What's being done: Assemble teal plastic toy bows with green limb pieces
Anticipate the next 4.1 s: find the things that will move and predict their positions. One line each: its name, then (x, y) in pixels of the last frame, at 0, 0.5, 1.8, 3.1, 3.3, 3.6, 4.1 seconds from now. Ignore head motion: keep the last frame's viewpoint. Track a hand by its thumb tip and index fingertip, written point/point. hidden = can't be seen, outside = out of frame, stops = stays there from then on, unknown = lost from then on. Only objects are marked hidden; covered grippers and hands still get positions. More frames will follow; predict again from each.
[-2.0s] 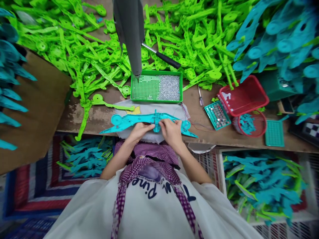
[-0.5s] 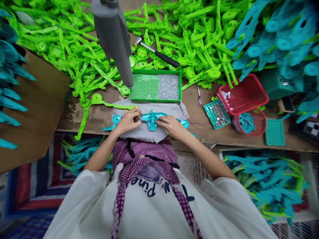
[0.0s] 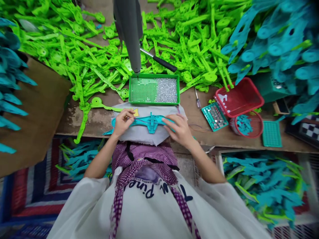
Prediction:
teal plastic bow body: (152, 122) (153, 122) (137, 119) (149, 120) (151, 119) (139, 124) (134, 124)
left hand: (133, 117)/(132, 119) (130, 119)/(125, 119) (132, 104)/(130, 105) (90, 108)/(87, 108) (95, 109)/(92, 112) (111, 113)/(108, 116) (110, 138)/(110, 138)
right hand: (164, 126)/(159, 121) (177, 114)/(178, 117) (162, 111)/(161, 110) (173, 114)/(169, 115) (182, 115)/(178, 110) (158, 116)/(147, 108) (198, 113)/(194, 103)

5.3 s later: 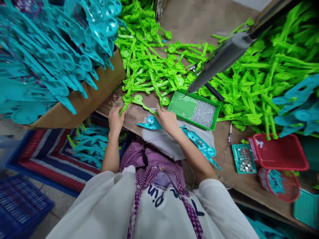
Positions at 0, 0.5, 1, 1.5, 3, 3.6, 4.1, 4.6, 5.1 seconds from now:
green bow limb piece: (124, 108) (125, 117) (149, 121) (155, 114) (148, 116) (148, 114) (147, 114) (147, 110) (145, 109)
green bow limb piece: (149, 110) (150, 97) stops
left hand: (124, 111)/(122, 109) (122, 123)/(124, 119) (138, 121)/(140, 117) (148, 128)/(145, 121) (155, 148)/(154, 142) (158, 128)/(156, 117) (153, 128)/(159, 129) (153, 127)/(155, 130) (150, 121)/(150, 120)
right hand: (157, 117)/(155, 116) (148, 109)/(143, 100) (153, 129)/(153, 123) (150, 123)/(157, 115) (160, 144)/(160, 145) (179, 126)/(179, 131) (180, 130)/(180, 125) (151, 113)/(153, 107) (151, 114)/(147, 107)

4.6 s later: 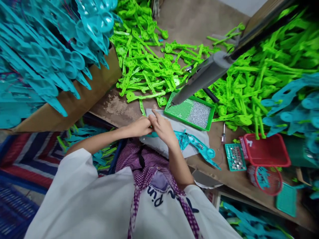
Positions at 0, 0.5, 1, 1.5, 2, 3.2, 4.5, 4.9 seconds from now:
green bow limb piece: (144, 112) (142, 110) (144, 114) (146, 122) (147, 124) (148, 131) (146, 123) (146, 123)
left hand: (151, 129)/(152, 132) (148, 123)/(148, 122) (147, 125)/(140, 121) (138, 109)/(144, 106) (138, 110)/(142, 108) (139, 110)/(141, 109) stops
right hand: (149, 115)/(150, 109) (149, 115)/(144, 108) (143, 124)/(146, 127) (143, 109)/(146, 111) (141, 109)/(142, 112) (140, 114)/(137, 112) (144, 121)/(148, 122) (143, 122)/(148, 123)

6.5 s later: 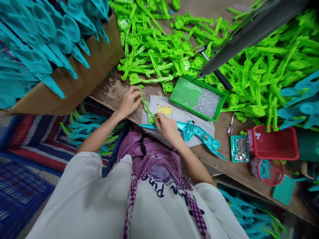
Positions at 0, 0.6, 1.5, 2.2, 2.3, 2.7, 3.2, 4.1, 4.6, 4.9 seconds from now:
teal plastic bow body: (188, 130) (188, 130) (190, 130) (195, 130) (196, 131) (198, 131) (193, 130) (198, 130) (191, 130) (191, 130)
green bow limb piece: (147, 109) (146, 103) (148, 106) (150, 105) (150, 102) (149, 102) (150, 102) (150, 102) (149, 106) (149, 106)
left hand: (142, 99)/(146, 96) (146, 114)/(152, 115) (145, 115)/(151, 116) (152, 118)/(157, 117) (158, 122)/(163, 122) (160, 124)/(164, 124) (161, 123)/(164, 125) (160, 124)/(167, 122) (135, 118)/(137, 115) (145, 113)/(146, 111)
right hand: (155, 118)/(154, 118) (156, 113)/(157, 113) (164, 124)/(160, 123) (168, 126)/(164, 123) (168, 126)/(164, 123) (170, 121)/(169, 122) (180, 123)/(178, 123) (177, 123)/(174, 119) (157, 115)/(155, 114) (165, 111)/(163, 109)

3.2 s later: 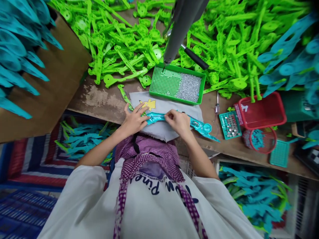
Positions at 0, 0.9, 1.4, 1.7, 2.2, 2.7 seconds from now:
teal plastic bow body: (174, 120) (176, 119) (168, 121) stops
left hand: (146, 120)/(150, 121) (145, 121)/(151, 118) (119, 121)/(120, 118) (127, 114)/(128, 111) (123, 113)/(124, 111) (115, 57)/(118, 55)
right hand: (165, 115)/(164, 116) (159, 117)/(157, 113) (140, 112)/(139, 112) (145, 107)/(144, 106) (149, 88)/(146, 88) (153, 110)/(152, 112)

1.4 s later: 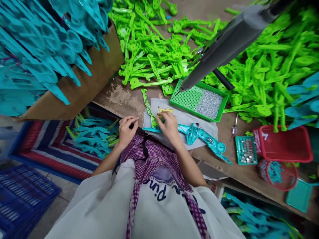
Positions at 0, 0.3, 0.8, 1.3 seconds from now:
left hand: (136, 121)/(137, 118) (145, 115)/(146, 113) (142, 114)/(143, 112) (149, 62)/(151, 61)
right hand: (158, 117)/(156, 116) (165, 113)/(163, 111) (178, 97)/(174, 97) (174, 118)/(171, 119)

